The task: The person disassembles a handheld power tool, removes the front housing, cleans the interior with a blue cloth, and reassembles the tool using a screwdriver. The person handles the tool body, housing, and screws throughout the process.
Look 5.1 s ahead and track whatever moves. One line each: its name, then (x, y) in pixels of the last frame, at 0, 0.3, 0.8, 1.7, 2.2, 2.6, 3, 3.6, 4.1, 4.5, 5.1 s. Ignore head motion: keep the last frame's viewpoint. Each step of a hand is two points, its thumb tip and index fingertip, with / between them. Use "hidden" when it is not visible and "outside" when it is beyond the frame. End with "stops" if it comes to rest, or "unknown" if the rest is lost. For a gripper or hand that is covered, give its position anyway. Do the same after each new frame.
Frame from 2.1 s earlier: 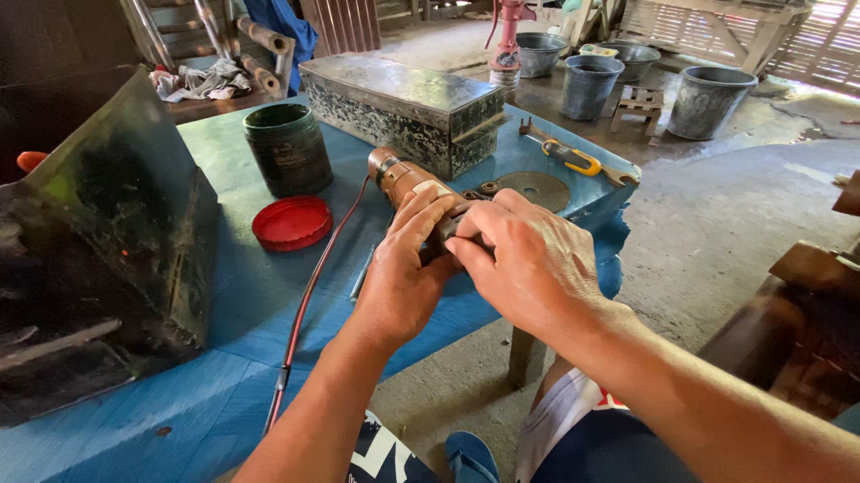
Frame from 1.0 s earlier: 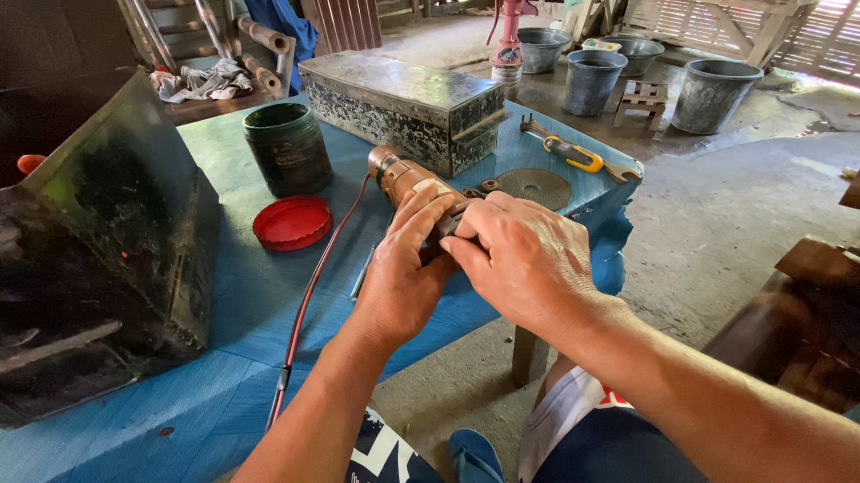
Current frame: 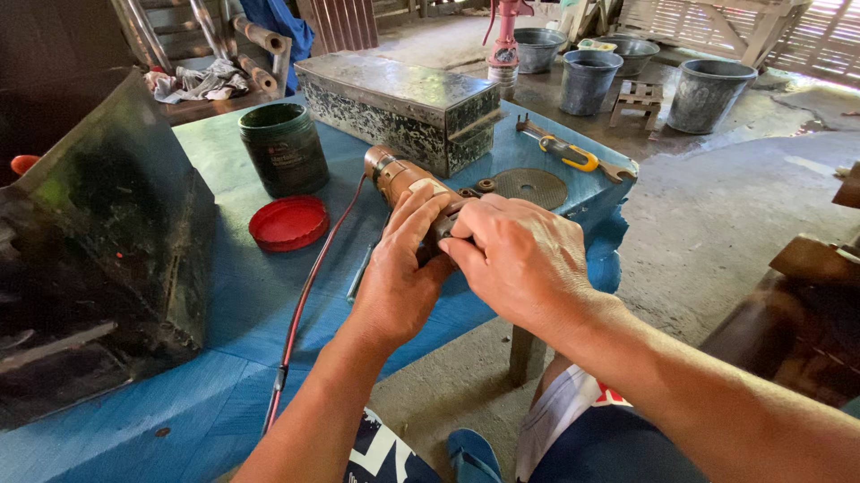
orange angle grinder: (426, 203) (426, 201) (444, 210) (451, 213) (467, 218) stops
small metal screw: hidden hidden hidden hidden hidden (491, 302) (467, 290) hidden hidden hidden hidden
left hand: (455, 254)/(448, 197) (453, 258)/(444, 196) (457, 262)/(449, 196) (458, 261)/(446, 196) (474, 308)/(497, 319) (446, 301)/(455, 311) (423, 286)/(445, 292) (439, 137)/(430, 143) (451, 160)/(450, 171) stops
right hand: (447, 244)/(464, 236) (448, 243)/(458, 229) (492, 170)/(505, 173) (503, 202)/(525, 192) (498, 323)/(503, 318) (499, 308)/(492, 314) (479, 295)/(475, 304) (468, 274)/(466, 290) (465, 281)/(463, 287) (462, 278)/(455, 286) (463, 280)/(455, 283)

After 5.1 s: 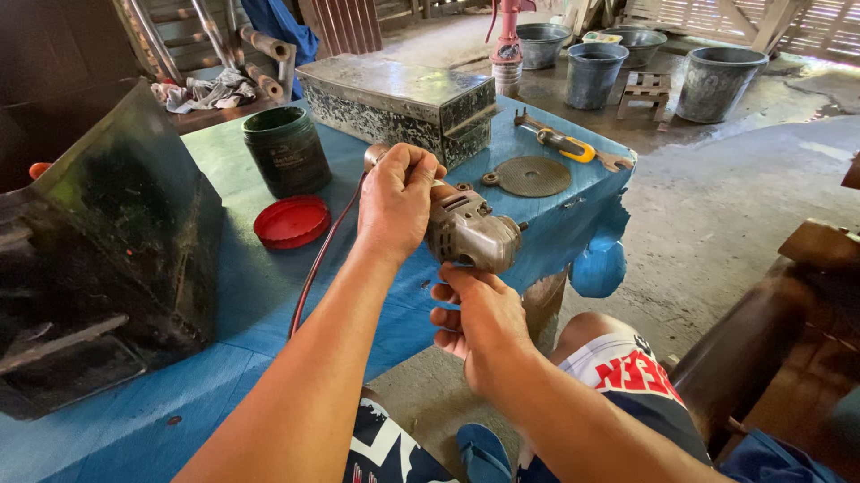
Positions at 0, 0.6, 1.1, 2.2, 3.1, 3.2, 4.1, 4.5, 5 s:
left hand: (432, 157)/(434, 168) (435, 161)/(434, 172) (437, 161)/(436, 170) (437, 163)/(437, 172) (437, 162)/(436, 173) (438, 163)/(435, 174) (400, 147)/(405, 153) (459, 285)/(463, 303) (458, 182)/(411, 166)
right hand: (451, 269)/(444, 273) (446, 265)/(449, 276) (450, 267)/(448, 274) (445, 273)/(447, 269) (450, 261)/(446, 270) (451, 261)/(445, 271) (464, 294)/(461, 307) (465, 309)/(466, 304) (555, 270)/(539, 276)

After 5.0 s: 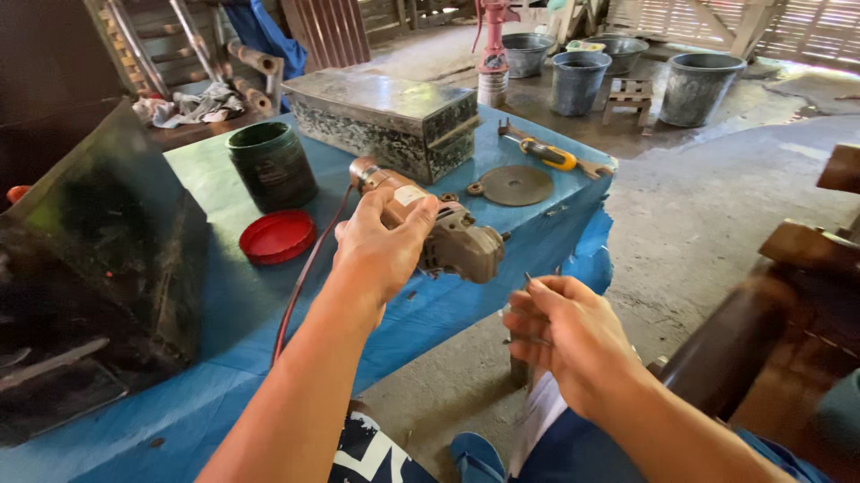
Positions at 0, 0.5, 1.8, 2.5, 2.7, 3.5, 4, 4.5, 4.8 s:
orange angle grinder: (427, 221) (435, 226) (393, 226) (397, 224) (398, 224) (399, 225) (400, 224) stops
small metal screw: (527, 278) (505, 234) hidden hidden hidden hidden hidden hidden hidden
left hand: (437, 196)/(391, 180) (450, 177)/(373, 172) (380, 191)/(401, 197) (382, 193)/(404, 200) (384, 192)/(406, 198) (386, 196)/(402, 198) (387, 195)/(402, 199) (390, 195)/(406, 198) (395, 193)/(404, 198)
right hand: (537, 279)/(522, 286) (514, 236)/(501, 242) (439, 215)/(445, 222) (446, 204)/(437, 226) (443, 217)/(439, 230) (435, 209)/(442, 239) (435, 211)/(444, 235) (444, 212)/(448, 230) (445, 217)/(447, 232)

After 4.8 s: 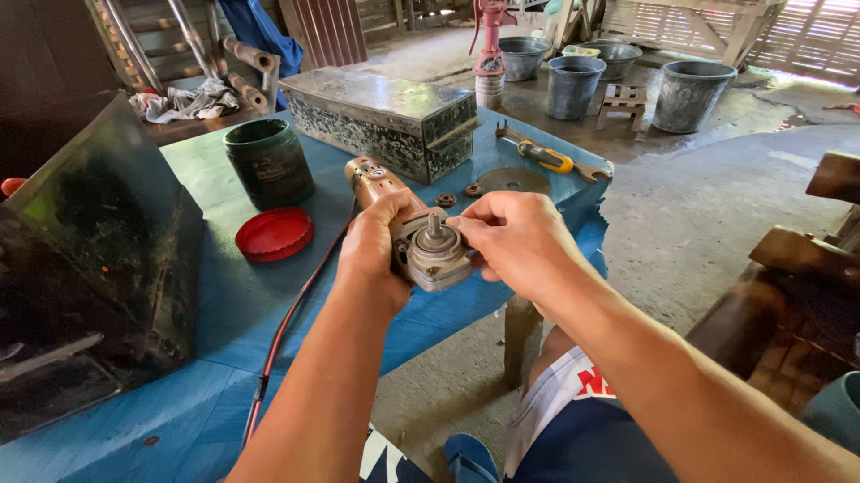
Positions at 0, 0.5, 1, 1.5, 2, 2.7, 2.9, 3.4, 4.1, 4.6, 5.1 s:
orange angle grinder: (411, 224) (427, 217) (429, 223) (436, 211) (427, 210) stops
green-handled screwdriver: hidden (356, 263) (356, 263) (356, 263) (353, 235) (538, 265) (538, 264) (530, 258) (532, 251) (528, 251) (523, 249)
left hand: (401, 191)/(410, 197) (435, 185)/(394, 199) (447, 186)/(423, 205) (376, 198)/(346, 199) (360, 246)/(356, 258) (459, 259)/(430, 177) (457, 276)/(432, 189) (457, 279)/(430, 193) stops
right hand: (452, 217)/(453, 232) (480, 224)/(486, 227) (466, 239)/(461, 252) (498, 226)/(475, 247) (516, 277)/(503, 310) (583, 307)/(578, 301) (588, 307)/(583, 299) (583, 292)/(578, 288) (552, 281)/(566, 284) (543, 267)/(561, 288) (538, 247)/(551, 280)

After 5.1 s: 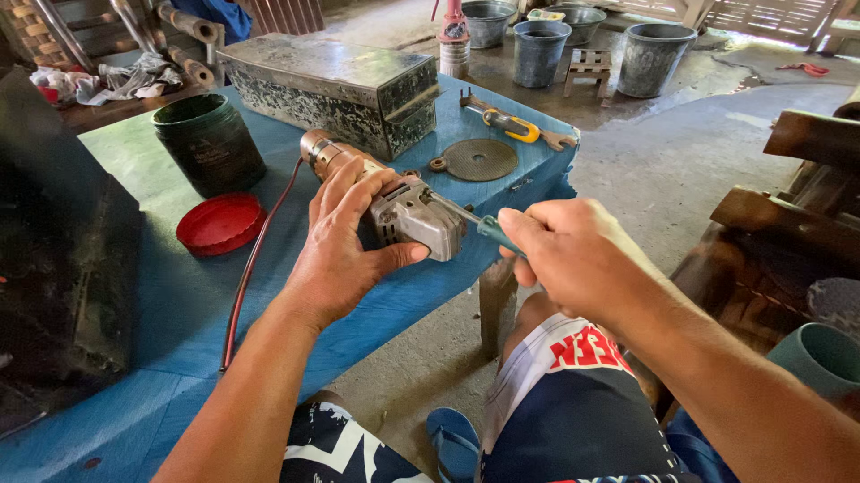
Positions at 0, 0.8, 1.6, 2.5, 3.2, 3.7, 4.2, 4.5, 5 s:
green-handled screwdriver: (490, 228) (483, 228) (478, 221) (463, 208) (462, 209) (476, 230) (445, 247) (448, 254) (441, 252)
right hand: (506, 225)/(522, 258) (484, 222)/(506, 256) (481, 218)/(502, 247) (466, 217)/(475, 217) (469, 218)/(462, 207) (470, 243)/(462, 211) (439, 260)/(451, 243) (437, 270)/(444, 231) (426, 268)/(457, 268)

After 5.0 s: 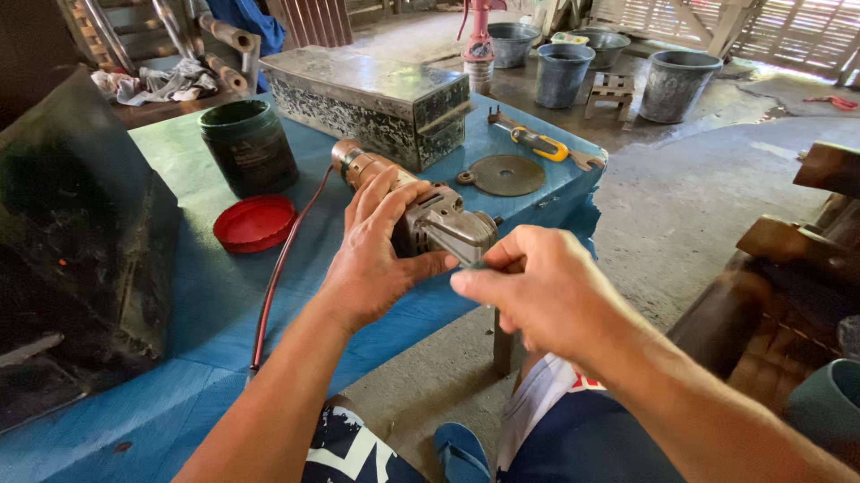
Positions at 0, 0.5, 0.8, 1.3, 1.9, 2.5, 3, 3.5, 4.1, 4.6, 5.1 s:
green-handled screwdriver: (473, 263) (477, 260) (470, 257) (469, 263) (462, 264) (486, 276) (483, 274) (479, 279) (483, 289) (547, 254) (534, 248)
right hand: (457, 278)/(486, 279) (462, 275)/(480, 258) (463, 271)/(473, 252) (456, 283)/(465, 258) (446, 279)/(451, 254) (463, 250)/(452, 247) (461, 252)/(450, 241) (460, 238)/(446, 250) (453, 258)/(442, 244) (510, 222)/(529, 253) (498, 213)/(507, 242)

